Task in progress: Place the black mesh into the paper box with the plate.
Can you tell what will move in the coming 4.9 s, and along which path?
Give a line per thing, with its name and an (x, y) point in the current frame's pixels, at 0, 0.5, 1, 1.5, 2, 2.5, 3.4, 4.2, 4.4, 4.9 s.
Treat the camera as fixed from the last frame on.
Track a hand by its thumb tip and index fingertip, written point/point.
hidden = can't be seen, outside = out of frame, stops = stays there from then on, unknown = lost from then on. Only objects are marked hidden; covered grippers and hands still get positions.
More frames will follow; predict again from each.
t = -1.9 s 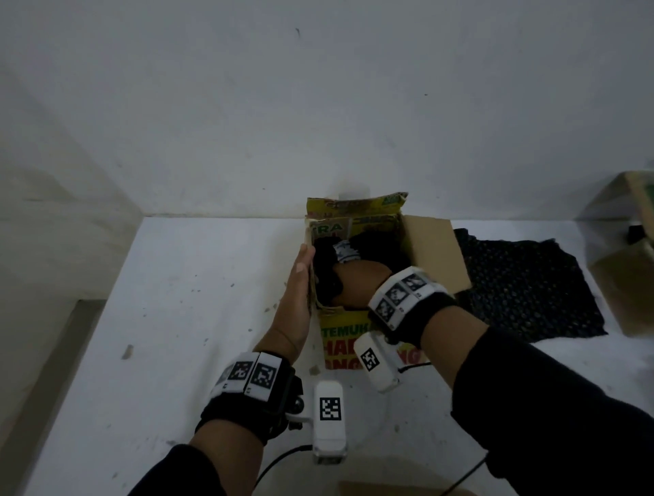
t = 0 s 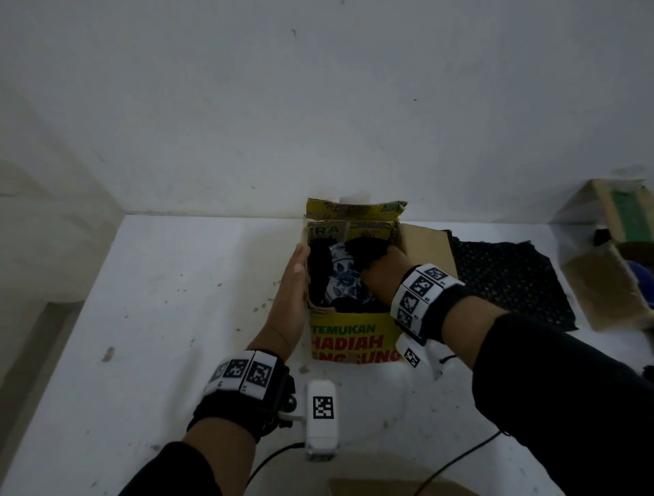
square black mesh sheet: (511, 281) (511, 281) (511, 281) (511, 281) (502, 283) (521, 300) (412, 283) (356, 277) (346, 275) (345, 270)

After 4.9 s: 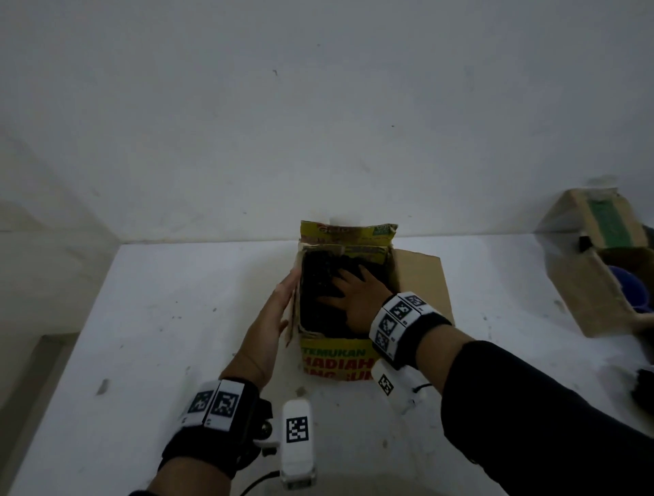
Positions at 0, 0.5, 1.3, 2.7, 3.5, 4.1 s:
square black mesh sheet: (337, 289) (336, 290) (347, 291) (400, 311) stops
left hand: (282, 283)/(300, 264) (284, 283)/(304, 271) (289, 289)/(307, 268) (283, 274)/(289, 275) (297, 352)/(328, 327) (327, 320)/(311, 285)
right hand: (339, 318)/(315, 295) (321, 325)/(303, 277) (324, 339)/(333, 301) (396, 285)/(392, 269) (408, 345)/(380, 320) (388, 316)/(385, 281)

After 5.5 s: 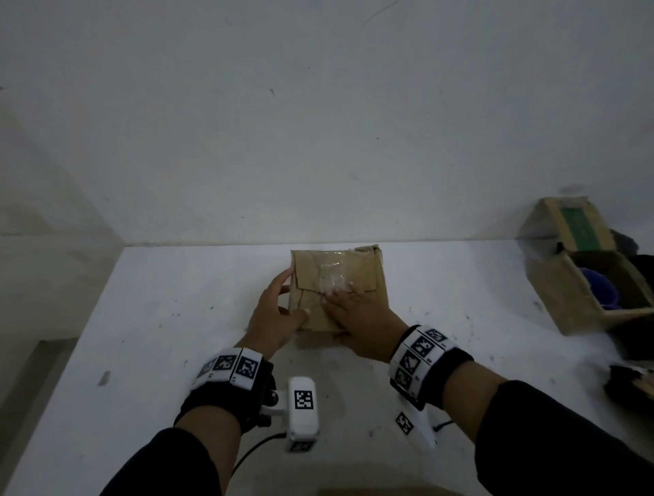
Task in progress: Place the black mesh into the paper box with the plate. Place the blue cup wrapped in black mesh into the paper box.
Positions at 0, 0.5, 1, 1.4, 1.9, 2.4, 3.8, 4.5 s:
yellow printed cardboard box: (338, 291) (337, 293) (325, 295) stops
left hand: (309, 310)/(293, 267) (311, 306)/(290, 271) (444, 323)/(436, 287) outside outside outside outside outside
right hand: (334, 332)/(323, 293) (337, 332)/(331, 310) (505, 307)/(499, 306) outside outside outside outside outside

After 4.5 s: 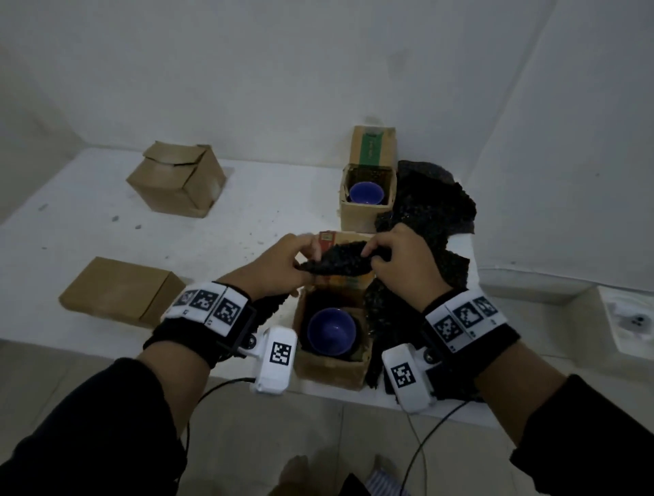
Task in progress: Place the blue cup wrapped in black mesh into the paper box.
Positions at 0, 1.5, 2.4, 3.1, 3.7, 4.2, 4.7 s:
long black mesh piece: (340, 262) (319, 328) (326, 314) (315, 308) (335, 303) stops
small black mesh piece: (450, 268) (450, 268) (450, 268) (450, 268) (450, 268) (420, 298) (410, 302)
left hand: (318, 276)/(319, 261) (279, 279)/(308, 274) (292, 288)/(310, 277) (294, 286)/(306, 275) (308, 286)/(317, 276) (439, 333)/(429, 293) (420, 336)/(404, 311)
right hand: (373, 256)/(361, 256) (303, 340)/(307, 326) (298, 342)/(306, 351) (320, 329)/(329, 310) (337, 332)/(329, 306) (446, 336)/(425, 305) (427, 333)/(420, 332)

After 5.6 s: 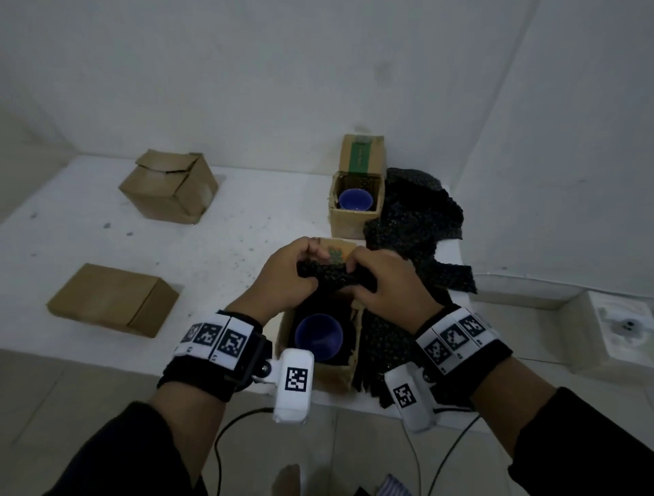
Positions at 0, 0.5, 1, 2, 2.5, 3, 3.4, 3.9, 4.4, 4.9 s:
small black mesh piece: (335, 274) (318, 307) (313, 316) (300, 320) (306, 311) (305, 318) (301, 322) hidden hidden hidden
short black mesh strip: (450, 276) (450, 276) (450, 276) (450, 276) (450, 276) (450, 276) (450, 276) (450, 276) (444, 272) (438, 269)
left hand: (311, 283)/(326, 263) (294, 312)/(296, 296) (283, 304)/(297, 289) (275, 301)/(294, 287) (279, 307)/(294, 289) (279, 307)/(295, 288) (280, 304)/(296, 288) (349, 278)/(359, 261) (425, 274)/(438, 259) (415, 263)/(417, 264)
right hand: (351, 288)/(350, 273) (347, 306)/(338, 299) (323, 318)/(328, 316) (298, 311)/(310, 325) (306, 336)/(324, 308) (293, 328)/(301, 308) (294, 325)/(300, 310) (377, 305)/(380, 281) (461, 290)/(452, 267) (457, 281)/(448, 277)

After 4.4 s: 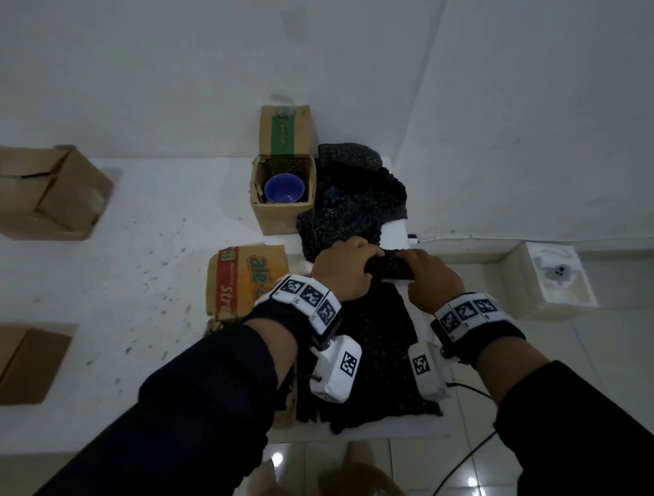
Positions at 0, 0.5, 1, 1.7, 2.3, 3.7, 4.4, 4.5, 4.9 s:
short black mesh strip: (389, 266) (384, 260) (333, 244) (263, 377) (258, 386) (253, 393) hidden hidden hidden
left hand: (368, 274)/(381, 253) (357, 258)/(361, 257) (288, 238)/(294, 236) (201, 356)/(223, 326) (206, 349)/(225, 321) (206, 346)/(226, 319) (204, 351)/(228, 320) (207, 348)/(227, 322) (206, 346)/(228, 323)
right hand: (409, 283)/(399, 256) (404, 270)/(395, 266) (363, 253)/(361, 248) (281, 369)/(268, 386) (278, 393)/(291, 394) (238, 383)/(252, 359) (247, 392)/(239, 334) (250, 391)/(239, 333) (221, 391)/(225, 341)

